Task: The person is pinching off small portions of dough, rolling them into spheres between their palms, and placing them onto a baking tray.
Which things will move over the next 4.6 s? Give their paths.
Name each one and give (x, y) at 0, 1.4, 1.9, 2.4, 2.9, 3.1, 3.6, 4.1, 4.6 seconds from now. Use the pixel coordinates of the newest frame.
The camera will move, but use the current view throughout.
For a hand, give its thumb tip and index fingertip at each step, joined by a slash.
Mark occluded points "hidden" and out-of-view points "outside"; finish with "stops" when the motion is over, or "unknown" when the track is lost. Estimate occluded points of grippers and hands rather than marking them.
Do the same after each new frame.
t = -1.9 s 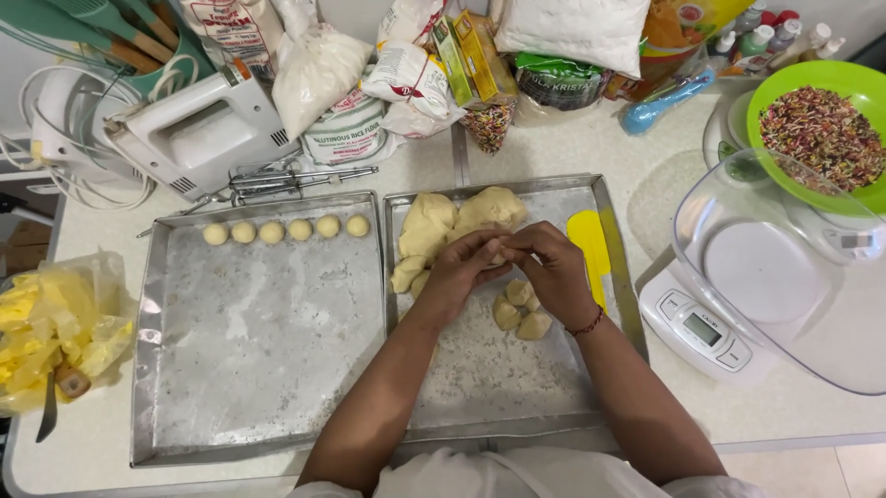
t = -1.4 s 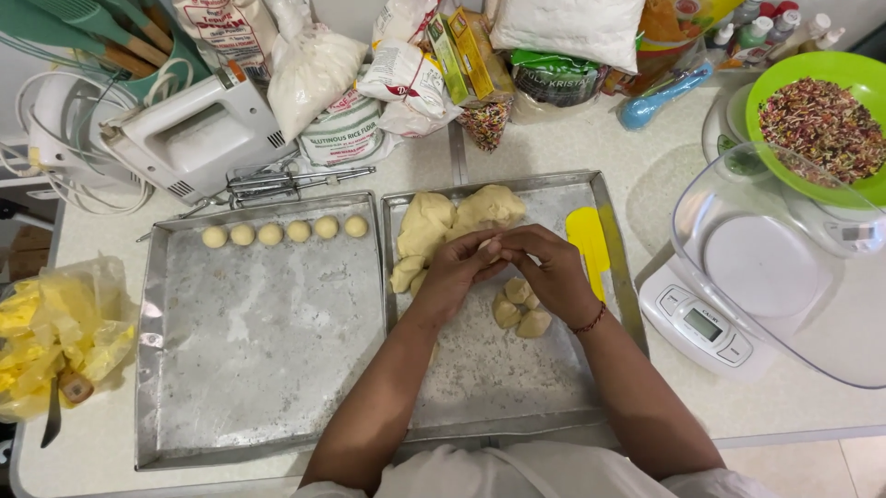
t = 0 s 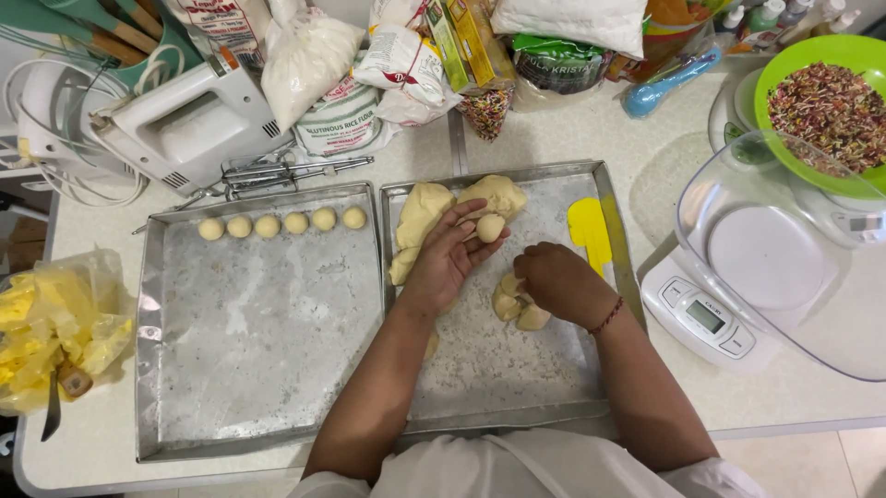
round dough ball: (490, 227) (462, 258) hidden hidden hidden (469, 254) (457, 267) hidden hidden
left hand: (471, 224)/(483, 201) (412, 209)/(480, 197) (382, 209)/(446, 178) (380, 212)/(450, 180) (387, 214)/(457, 186) (388, 213)/(457, 184) (378, 221)/(449, 187) (379, 216)/(452, 181) (395, 215)/(470, 186)
right hand: (526, 284)/(518, 276) (476, 270)/(487, 203) (441, 303)/(434, 244) (445, 291)/(431, 264) (449, 292)/(431, 264) (464, 264)/(460, 222) (450, 283)/(441, 255) (441, 292)/(425, 266) (441, 295)/(420, 269)

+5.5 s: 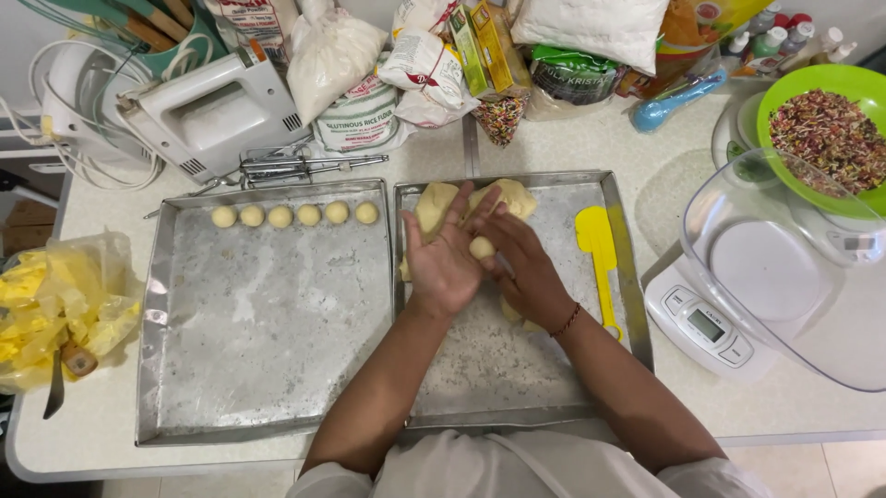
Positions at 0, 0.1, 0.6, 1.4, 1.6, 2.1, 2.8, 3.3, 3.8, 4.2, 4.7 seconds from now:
round dough ball: (482, 248) (489, 249) (479, 246) (486, 254) hidden hidden hidden (473, 262) (465, 255) (474, 262) (474, 262)
left hand: (398, 211)/(470, 184) (420, 212)/(485, 197) (392, 209)/(465, 182) (438, 211)/(497, 209) (411, 213)/(487, 193) (435, 213)/(503, 205) (416, 216)/(483, 202) (436, 209)/(502, 206) (418, 209)/(488, 197) (430, 208)/(494, 200) (428, 209)/(490, 200)
right hand: (482, 257)/(476, 219) (487, 252)/(480, 212) (481, 259)/(476, 223) (483, 263)/(474, 219) (456, 287)/(439, 261) (472, 274)/(462, 237) (454, 303)/(445, 256) (462, 277)/(461, 231) (470, 276)/(472, 231) (471, 278)/(469, 244) (472, 281)/(469, 244)

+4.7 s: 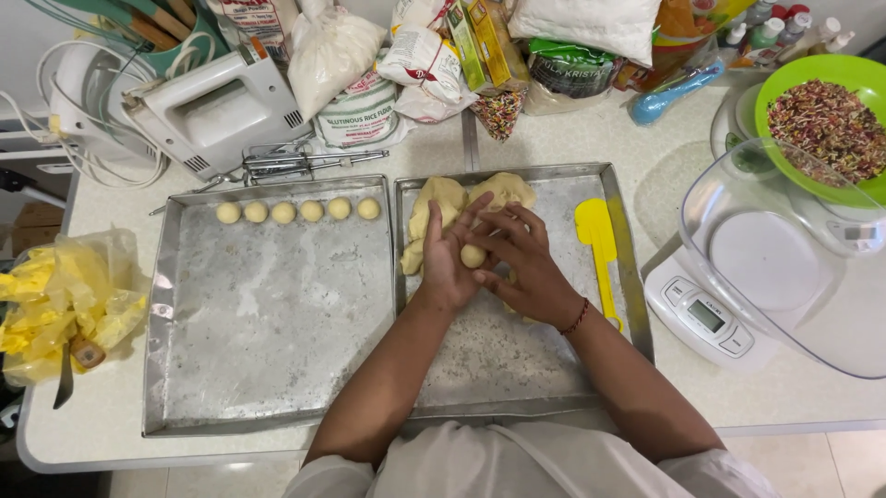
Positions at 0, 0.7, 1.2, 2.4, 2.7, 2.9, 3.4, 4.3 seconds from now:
round dough ball: (473, 255) (462, 250) (461, 249) (461, 248) (468, 242) (472, 238) (478, 234) hidden
left hand: (428, 203)/(489, 193) (405, 204)/(472, 185) (406, 205)/(473, 183) (399, 209)/(468, 181) (406, 207)/(473, 184) (406, 205)/(478, 182) (399, 207)/(474, 177) (409, 206)/(478, 183)
right hand: (472, 273)/(468, 236) (465, 278)/(462, 232) (466, 277)/(460, 235) (472, 268)/(468, 223) (450, 306)/(435, 261) (476, 262)/(479, 212) (478, 262)/(484, 209) (441, 319)/(429, 267)

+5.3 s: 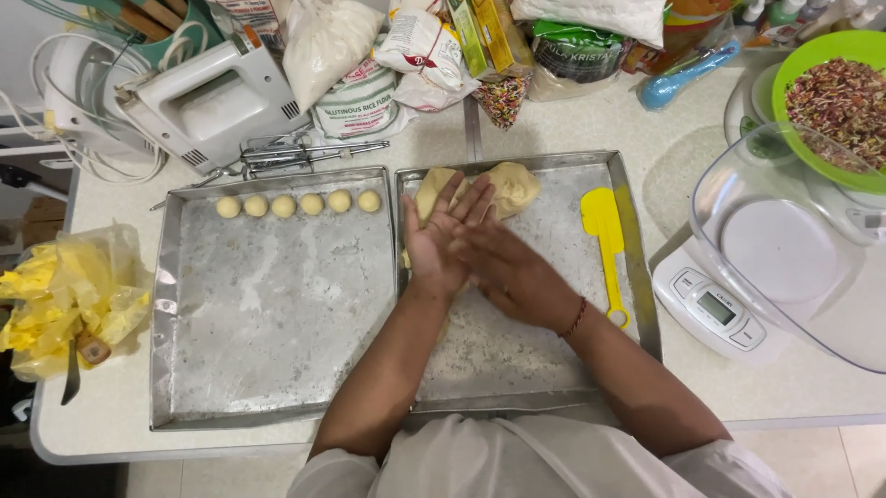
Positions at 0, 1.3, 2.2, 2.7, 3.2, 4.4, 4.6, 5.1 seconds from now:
left hand: (398, 198)/(461, 175) (406, 190)/(460, 172) (418, 187)/(488, 175) (432, 192)/(507, 184) (432, 191)/(490, 183) (435, 194)/(498, 188) (404, 195)/(475, 177) (434, 192)/(503, 190)
right hand: (465, 279)/(451, 248) (457, 295)/(437, 262) (474, 265)/(469, 215) (458, 296)/(446, 234) (459, 297)/(441, 251) (461, 275)/(452, 231) (474, 257)/(473, 213) (471, 259)/(471, 216)

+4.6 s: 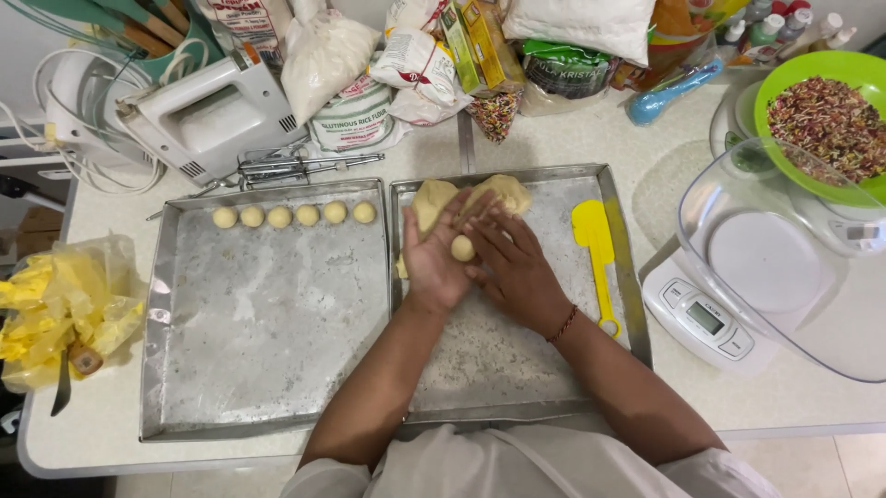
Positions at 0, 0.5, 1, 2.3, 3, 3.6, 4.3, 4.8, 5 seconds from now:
round dough ball: (462, 248) (466, 251) (454, 260) (458, 263) (470, 255) (480, 249) (490, 236) (356, 192) (190, 204)
left hand: (399, 206)/(469, 189) (428, 204)/(496, 202) (420, 210)/(488, 199) (391, 210)/(465, 188) (411, 201)/(490, 189) (429, 210)/(485, 206) (448, 203)/(483, 208) (364, 206)/(339, 183) (203, 208)/(165, 195)
right hand: (467, 267)/(467, 224) (464, 270)/(464, 227) (454, 284)/(446, 244) (454, 285)/(452, 249) (444, 298)/(429, 267) (472, 257)/(470, 219) (496, 243)/(492, 216) (530, 224)/(531, 190) (523, 259)/(510, 229)

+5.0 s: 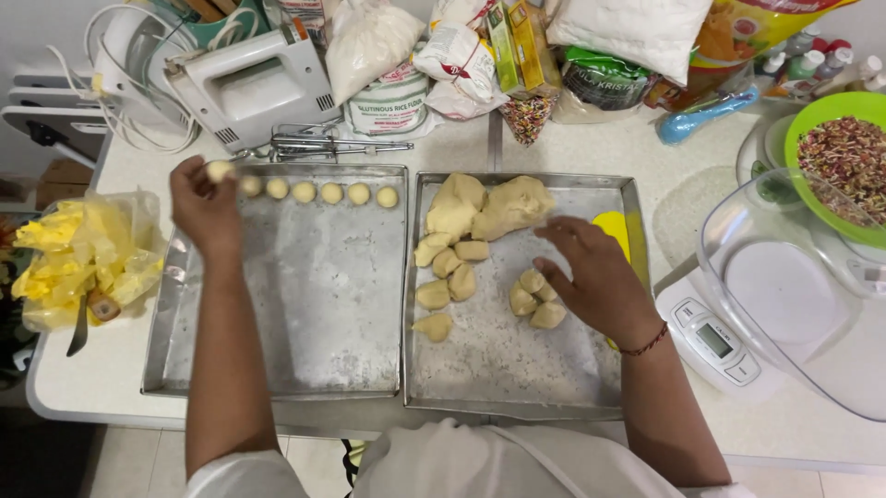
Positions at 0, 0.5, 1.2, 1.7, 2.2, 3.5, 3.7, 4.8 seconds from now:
irregular dough piece: (472, 250) (472, 250) (472, 250) (472, 254) (508, 264) (657, 224) (791, 227) (536, 255)
left hand: (231, 177)/(196, 159) (225, 185)/(209, 179) (387, 257)/(373, 266) (420, 262)/(402, 295) (500, 285)/(497, 241) (510, 263)/(509, 264) (513, 269)/(511, 263) (488, 242)/(513, 242)
right hand: (541, 262)/(532, 231) (546, 265)/(537, 242) (491, 263)/(482, 246) (484, 263)/(480, 251) (523, 254)/(520, 238) (681, 260)/(674, 216) (791, 252)/(828, 240) (558, 263)/(540, 241)

